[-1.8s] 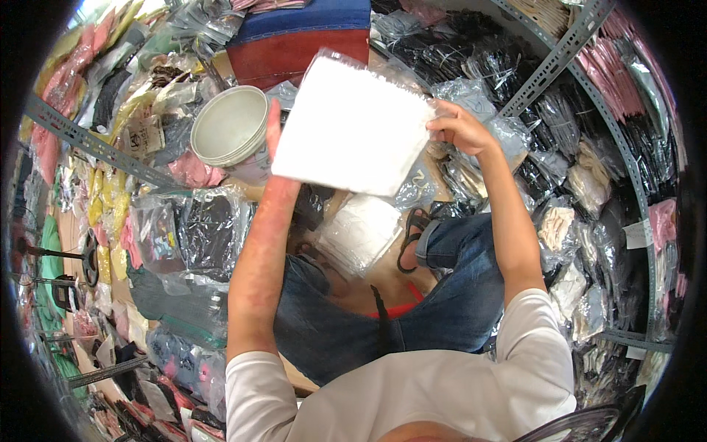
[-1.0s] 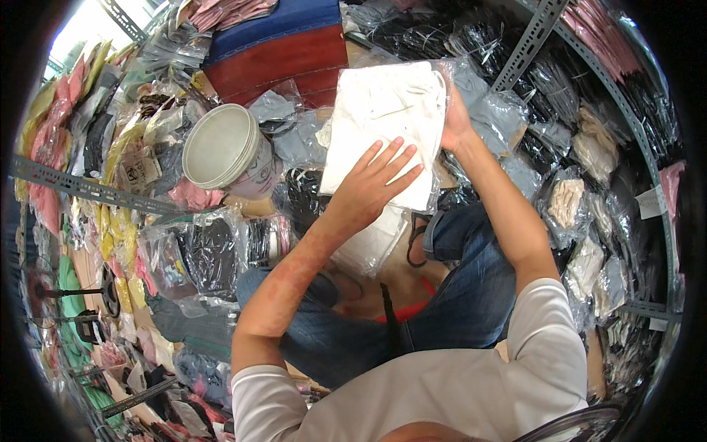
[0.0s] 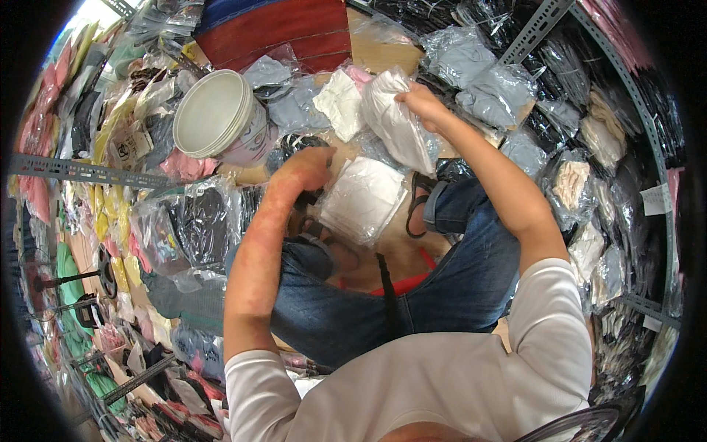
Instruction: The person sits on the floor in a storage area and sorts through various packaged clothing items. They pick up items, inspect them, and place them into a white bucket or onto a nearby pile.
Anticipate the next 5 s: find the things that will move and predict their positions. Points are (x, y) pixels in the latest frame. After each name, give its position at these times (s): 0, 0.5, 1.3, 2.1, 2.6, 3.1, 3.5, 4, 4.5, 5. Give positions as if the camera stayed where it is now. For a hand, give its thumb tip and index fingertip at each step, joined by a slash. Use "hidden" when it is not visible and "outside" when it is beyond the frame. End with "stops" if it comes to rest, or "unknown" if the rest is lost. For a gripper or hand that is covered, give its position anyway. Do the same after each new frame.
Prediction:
flat white garment sealed in clear plastic: (398, 122) (391, 181) (390, 203) (366, 192) stops
clear plastic zip bag: hidden (379, 113) (379, 113) (379, 113) (379, 113) (384, 117) (404, 89) (372, 80) (348, 76) (300, 79)
white drawstring shorts: hidden hidden hidden hidden (382, 117) (384, 122) (408, 96) (393, 102) (382, 96) (397, 101)
left hand: (331, 172)/(335, 149) (306, 152)/(303, 128) (305, 147)/(299, 125) (307, 153)/(304, 134) (318, 154)/(314, 137) (325, 150)/(320, 134) (336, 135)/(328, 121) (331, 104)/(350, 124) (275, 80)/(288, 77) (270, 79)/(271, 75)
right hand: (397, 99)/(390, 89) (387, 165)/(372, 159) (378, 191)/(375, 190) (346, 207)/(344, 200) (401, 109)/(401, 114) (396, 121)/(400, 129) (418, 66)/(418, 71) (421, 80)/(410, 80) (411, 81)/(421, 86) (396, 71)/(396, 74)

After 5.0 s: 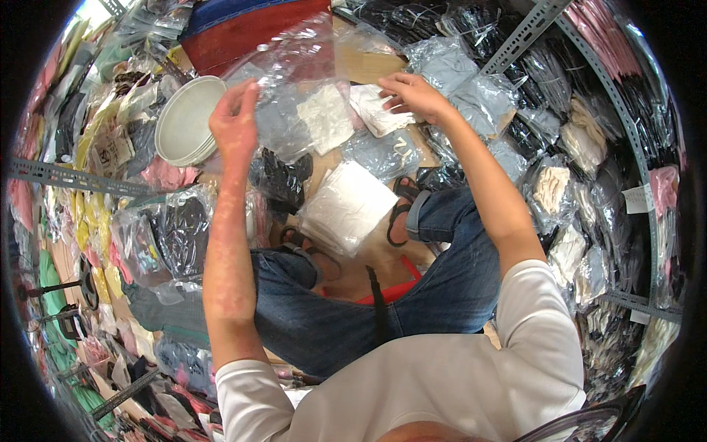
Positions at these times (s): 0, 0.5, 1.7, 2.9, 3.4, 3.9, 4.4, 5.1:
clear plastic zip bag: (285, 88) (339, 105) (289, 107) (301, 113) (307, 113) (325, 125) (367, 144) (371, 141)
white drawstring shorts: (379, 110) hidden (373, 109) (385, 112) (396, 76) (402, 67) (433, 48) (410, 66)
left hand: (254, 88)/(254, 83) (359, 130)/(356, 118) (268, 97)/(275, 98) (278, 104)/(288, 109) (287, 112)/(288, 114) (301, 118)/(306, 123) (345, 121)/(346, 129) (352, 113)/(354, 126)
right hand: (379, 81)/(379, 84) (365, 86)/(349, 94) (398, 102)/(401, 121) (394, 107)/(409, 103) (409, 73)/(411, 57) (430, 66)/(428, 50) (467, 52)/(464, 34) (440, 73)/(435, 50)

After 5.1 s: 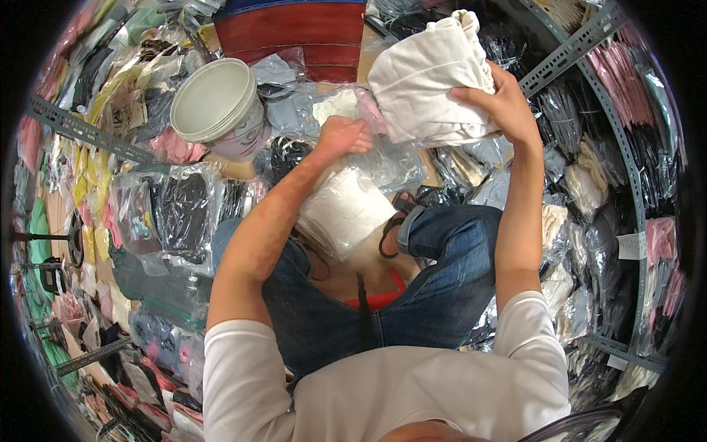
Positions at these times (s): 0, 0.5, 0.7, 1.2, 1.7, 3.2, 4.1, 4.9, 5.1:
clear plastic zip bag: (381, 149) (366, 160) (368, 162) (381, 163) (342, 187) (358, 197) (355, 155) (346, 157) (344, 157)
white drawstring shorts: (431, 83) (423, 108) (431, 119) (449, 112) (460, 119) (433, 123) (412, 93) (413, 137) (412, 143)
left hand: (367, 120)/(366, 133) (365, 121)/(365, 131) (365, 121)/(363, 130) (370, 156)/(366, 153) (349, 200)/(352, 188) (383, 213)/(376, 187) (341, 116)/(341, 121) (342, 104)/(338, 116) (343, 105)/(338, 118)
right hand: (458, 94)/(456, 73) (451, 107)/(450, 88) (449, 116)/(447, 99) (464, 111)/(463, 93) (469, 116)/(471, 101) (452, 116)/(444, 97) (463, 99)/(457, 70) (465, 133)/(446, 119) (471, 139)/(449, 131)

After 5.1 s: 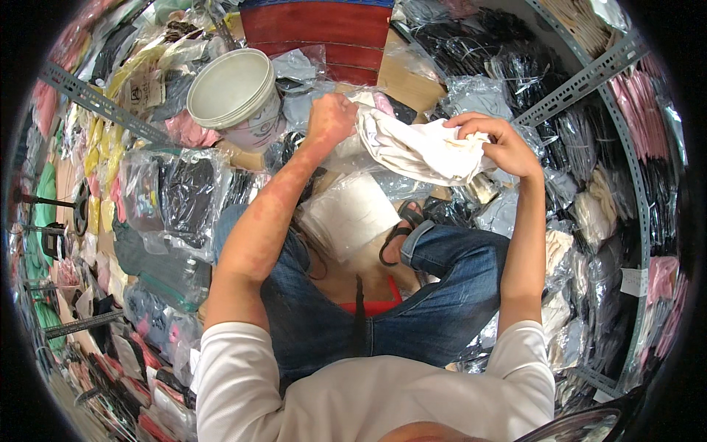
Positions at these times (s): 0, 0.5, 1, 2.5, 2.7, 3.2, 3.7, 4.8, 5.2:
clear plastic zip bag: (353, 155) (342, 145) (305, 108) (296, 117) (295, 120) (295, 117) (313, 97) (350, 160) (357, 173)
white drawstring shorts: (422, 148) (428, 128) (410, 101) (390, 108) (387, 113) (379, 130) (394, 107) (413, 108) (410, 119)
left hand: (358, 103)/(351, 115) (366, 100)/(356, 107) (357, 99)/(352, 98) (347, 106)/(347, 99) (346, 101)/(346, 95) (354, 101)/(353, 94) (369, 102)/(364, 91) (374, 118)/(371, 99) (387, 132)/(381, 107)
right hand: (482, 150)/(460, 140) (464, 130)/(453, 104) (452, 108)/(452, 91) (422, 111)/(423, 97) (414, 115)/(409, 99) (394, 132)/(395, 129) (411, 100)/(405, 92) (441, 102)/(433, 80) (438, 111)/(424, 81)

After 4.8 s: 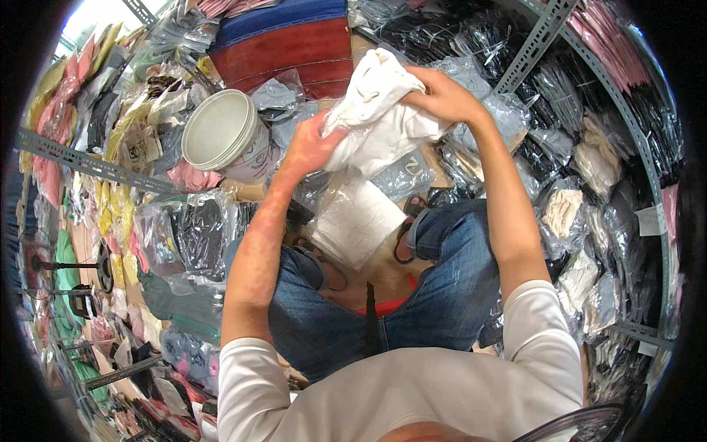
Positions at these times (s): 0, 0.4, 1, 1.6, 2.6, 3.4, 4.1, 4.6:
clear plastic zip bag: (337, 177) (345, 187) (339, 185) (347, 177) (352, 167) stops
white drawstring shorts: (381, 113) (381, 124) (379, 116) (368, 103) (356, 95) stops
left hand: (349, 132)/(343, 115) (362, 143)/(352, 120) (356, 138)/(344, 116) (342, 116)/(339, 105) (331, 107)/(324, 97) stops
right hand: (404, 100)/(393, 81) (403, 110)/(384, 85) (406, 106)/(390, 79) (410, 89)/(409, 60) (409, 98)/(402, 90) (415, 82)/(410, 91) (418, 75)/(417, 80) (422, 73)/(420, 77)

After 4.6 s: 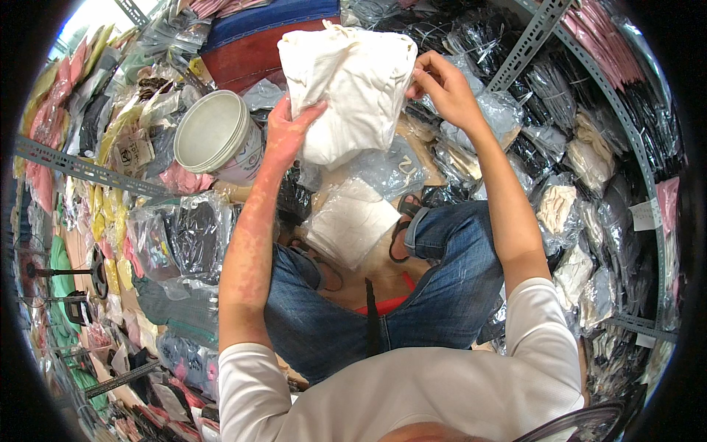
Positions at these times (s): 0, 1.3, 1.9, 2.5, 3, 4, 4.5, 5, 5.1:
clear plastic zip bag: (346, 164) (350, 156) (352, 139) (360, 121) (354, 121) (321, 130) (332, 124) (368, 119) (370, 110)
white drawstring shorts: (347, 92) (348, 106) (348, 114) (360, 140) (352, 141) (322, 144) (334, 141) (380, 131) (379, 126)
left hand: (325, 108)/(316, 94) (327, 106)/(317, 92) (327, 107)/(318, 92) (320, 103)/(317, 96) (322, 92)/(310, 110) (252, 84)/(259, 120) (283, 90)/(281, 99) (319, 119)/(315, 93) (317, 117)/(311, 92)
right hand: (417, 71)/(415, 75) (416, 73)/(417, 77) (415, 74)/(416, 78) (415, 71)/(415, 77) (411, 76)/(410, 81) (377, 132)/(367, 91) (378, 93)/(369, 92) (402, 80)/(388, 77) (408, 75)/(395, 70)

